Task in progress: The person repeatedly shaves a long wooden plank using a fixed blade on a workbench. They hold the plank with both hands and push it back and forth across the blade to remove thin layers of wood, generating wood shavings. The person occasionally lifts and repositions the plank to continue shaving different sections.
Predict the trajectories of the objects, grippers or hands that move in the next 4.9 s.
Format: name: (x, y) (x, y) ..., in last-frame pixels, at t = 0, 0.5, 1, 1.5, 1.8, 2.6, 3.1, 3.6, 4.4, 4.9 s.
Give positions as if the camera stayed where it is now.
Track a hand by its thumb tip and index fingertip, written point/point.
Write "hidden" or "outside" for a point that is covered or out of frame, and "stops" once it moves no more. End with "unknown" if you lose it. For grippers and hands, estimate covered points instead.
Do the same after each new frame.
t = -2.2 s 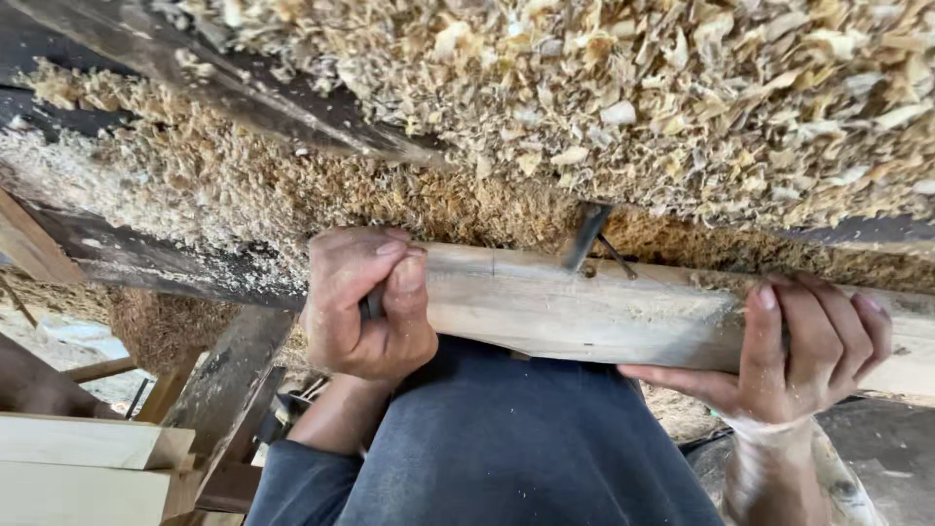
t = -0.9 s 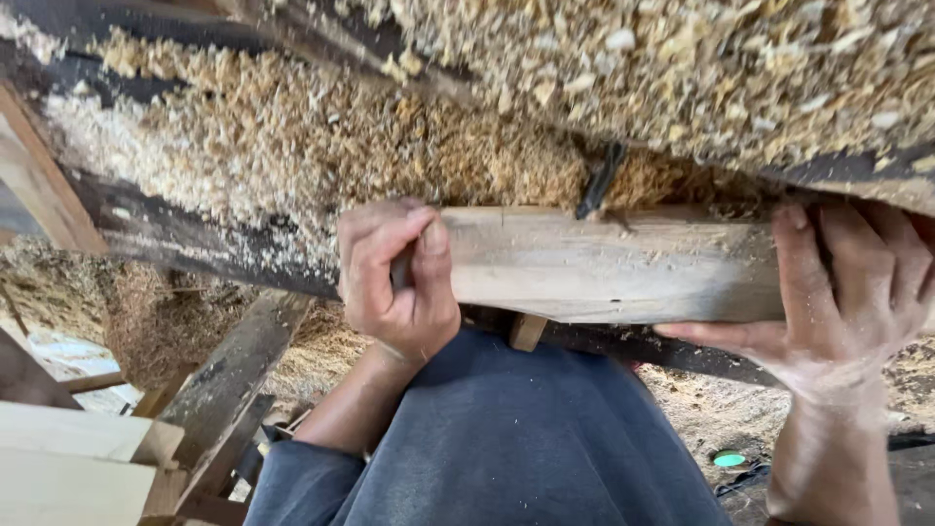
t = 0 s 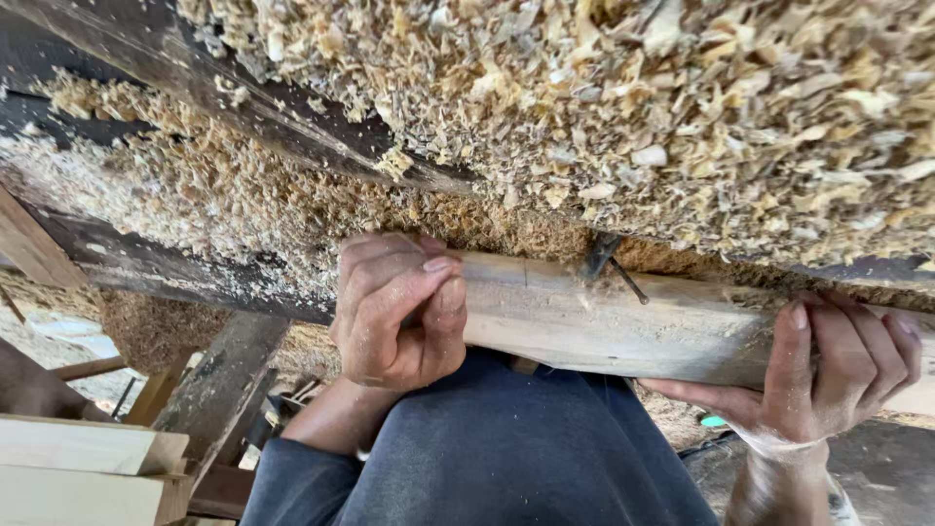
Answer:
long pale wooden plank: (672, 329) (680, 346) (662, 346) (674, 340) (672, 333) (666, 369) (680, 338) (681, 349) (660, 353) (665, 341)
left hand: (461, 273)/(442, 262) (456, 291)/(438, 278) (459, 307)/(445, 304) (470, 302)/(458, 286) (468, 290)/(456, 275) (462, 310)/(446, 297) (476, 298)/(463, 279) (475, 308)/(461, 295) (478, 314)/(469, 301) (486, 298)/(477, 287)
right hand: (655, 388)/(783, 308) (670, 387)/(809, 304) (652, 402)/(769, 330) (657, 394)/(788, 322) (662, 381)/(796, 316) (660, 395)/(783, 333) (668, 384)/(795, 319) (697, 392)/(823, 300) (666, 401)/(786, 329) (665, 391)/(792, 316)

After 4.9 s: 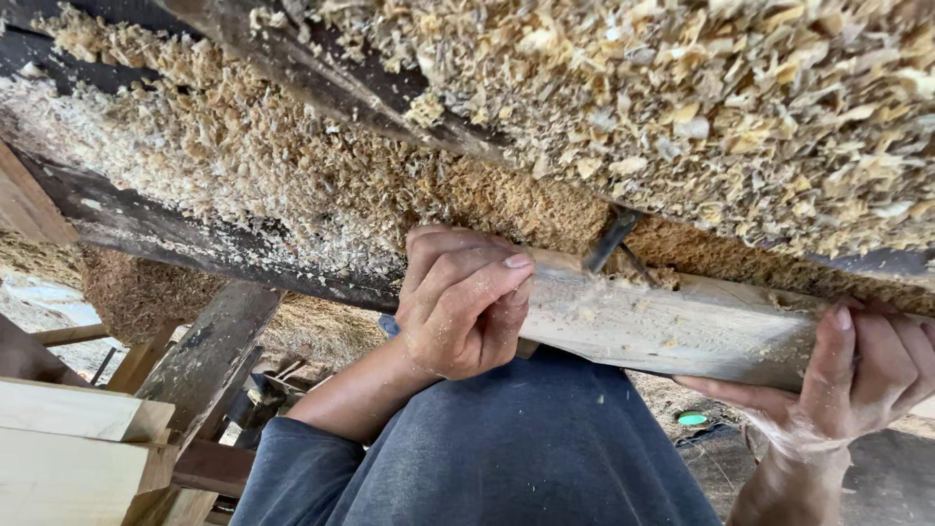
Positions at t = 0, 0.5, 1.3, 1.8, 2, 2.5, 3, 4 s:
long pale wooden plank: (707, 329) (719, 339) (698, 337) (682, 334) (689, 333) (698, 343) (683, 314) (696, 334)
left hand: (529, 276)/(524, 264) (536, 275)/(521, 244) (563, 368)/(545, 261) (548, 366)/(533, 255) (540, 351)/(528, 248) (541, 361)/(525, 249) (546, 377)/(545, 251) (542, 355)/(536, 231)
right hand: (689, 380)/(829, 309) (691, 375)/(837, 294) (625, 384)/(755, 304) (638, 373)/(765, 297) (664, 368)/(793, 300) (637, 376)/(783, 312) (624, 380)/(771, 306) (615, 381)/(765, 304)

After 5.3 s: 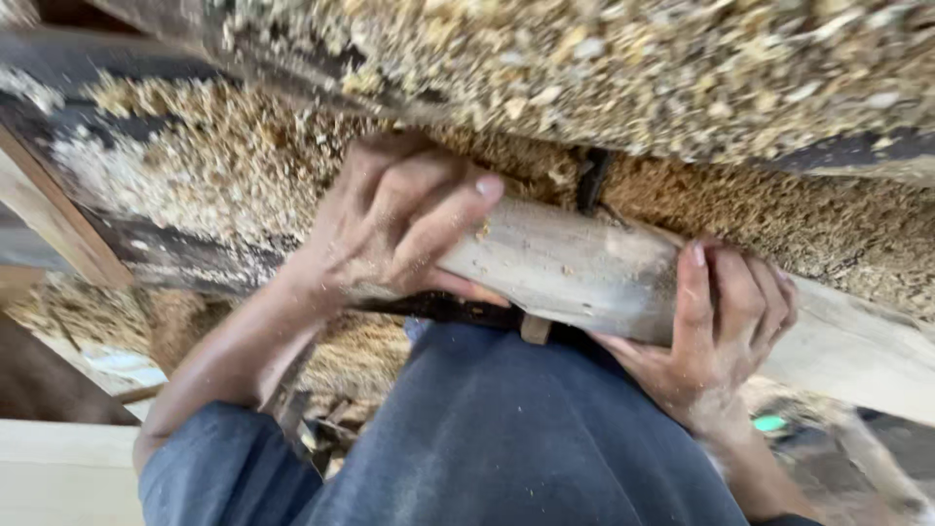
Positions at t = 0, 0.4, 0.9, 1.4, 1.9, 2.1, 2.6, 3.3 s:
long pale wooden plank: (636, 282) (659, 250) (648, 239) (658, 248) (665, 236) (646, 275) (648, 374) (604, 468)
left hand: (494, 312)/(494, 191) (534, 282)/(517, 190) (513, 284)/(477, 180) (529, 302)/(487, 206) (530, 295)/(504, 186) (528, 313)/(479, 176) (455, 333)/(403, 376) (366, 421)/(331, 415)
right hand: (583, 318)/(692, 251) (639, 302)/(745, 206) (617, 304)/(727, 182) (631, 303)/(728, 196) (647, 305)/(756, 176) (634, 318)/(727, 231) (729, 376)/(816, 357) (859, 479)/(883, 491)

